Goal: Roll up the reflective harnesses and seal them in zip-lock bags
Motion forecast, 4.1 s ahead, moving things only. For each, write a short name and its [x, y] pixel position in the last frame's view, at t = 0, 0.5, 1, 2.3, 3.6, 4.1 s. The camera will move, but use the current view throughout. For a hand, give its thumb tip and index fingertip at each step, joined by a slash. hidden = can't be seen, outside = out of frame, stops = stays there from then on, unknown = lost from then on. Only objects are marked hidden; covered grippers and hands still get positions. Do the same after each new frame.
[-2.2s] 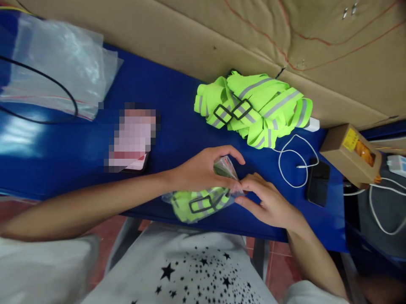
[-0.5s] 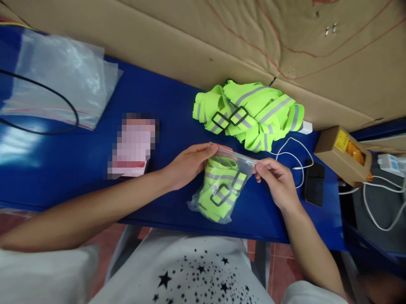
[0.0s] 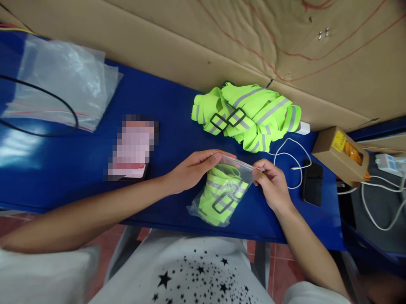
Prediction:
zip-lock bag with rolled harness: [221, 191] [220, 192] [221, 195] [223, 205] [222, 216] [222, 222]
left hand: [225, 155]/[234, 159] [226, 166]/[232, 152] [226, 162]/[235, 156] [231, 172]/[243, 169] [234, 184]/[232, 195] [236, 189]/[228, 200]
right hand: [252, 168]/[253, 174] [252, 170]/[256, 176] [252, 172]/[258, 179] [242, 178]/[247, 182] [237, 185]/[239, 187] [235, 187]/[236, 189]

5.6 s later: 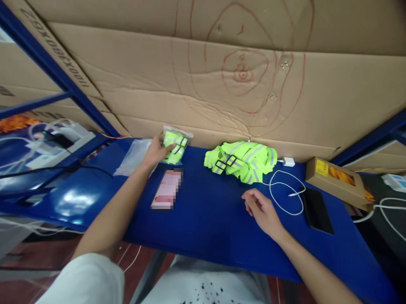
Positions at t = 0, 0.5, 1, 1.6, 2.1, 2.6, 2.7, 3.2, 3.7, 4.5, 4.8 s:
neon reflective harness with black buckle: [255, 161] [255, 161] [255, 161] [258, 160] [258, 160] [259, 160] [257, 155] [260, 162] [255, 162] [255, 175] [260, 170]
right hand: [246, 195]/[243, 200] [238, 204]/[237, 206] [240, 201]/[239, 204] [220, 194]/[214, 192] [194, 189]/[181, 178] [206, 189]/[195, 180] [198, 182]/[183, 178] [203, 188]/[193, 183] [252, 161]/[254, 138] [253, 159]/[252, 154] [264, 144]/[261, 148]

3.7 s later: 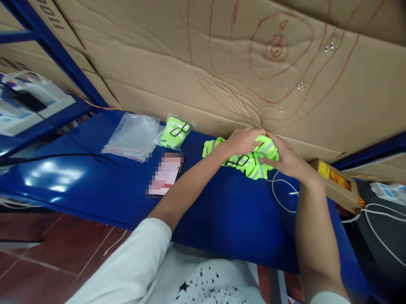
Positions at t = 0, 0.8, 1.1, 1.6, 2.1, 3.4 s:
neon reflective harness with black buckle: [261, 157] [262, 170] [267, 167] [262, 174] [263, 168] [257, 183]
right hand: [262, 157]/[267, 132] [269, 156]/[267, 150] [281, 141]/[274, 144] [268, 160]/[270, 133] [278, 156]/[281, 136] [265, 166]/[268, 148]

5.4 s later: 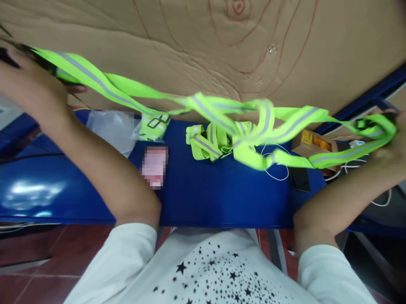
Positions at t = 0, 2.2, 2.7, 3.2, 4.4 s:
neon reflective harness with black buckle: [244, 127] hidden hidden [232, 147] [221, 141]

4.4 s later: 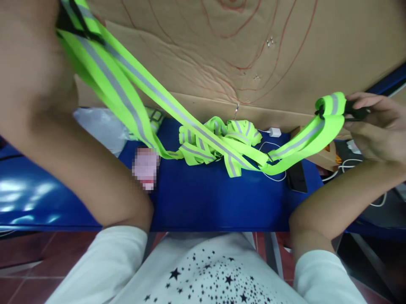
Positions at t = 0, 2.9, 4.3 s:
neon reflective harness with black buckle: [216, 142] [234, 171] [230, 169]
right hand: [336, 127]/[351, 111] [300, 117]/[308, 99] [242, 129]/[232, 111]

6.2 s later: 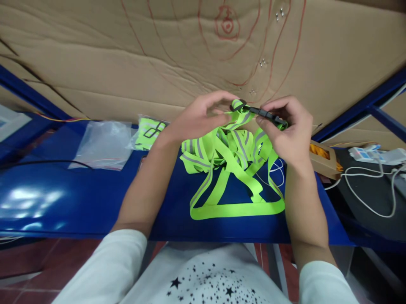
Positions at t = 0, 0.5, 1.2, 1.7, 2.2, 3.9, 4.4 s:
neon reflective harness with black buckle: [240, 167] [242, 165] [239, 159] [240, 156] [233, 159] [236, 153] hidden
left hand: [235, 117]/[243, 106] [239, 126]/[247, 98] [245, 118]/[249, 105] [255, 124]/[258, 115] [253, 140]/[264, 98] [254, 114]/[265, 129] unknown
right hand: [259, 119]/[260, 111] [260, 118]/[262, 111] [256, 142]/[243, 116] [258, 117]/[255, 114] [251, 134]/[248, 118] [261, 141]/[255, 103] unknown

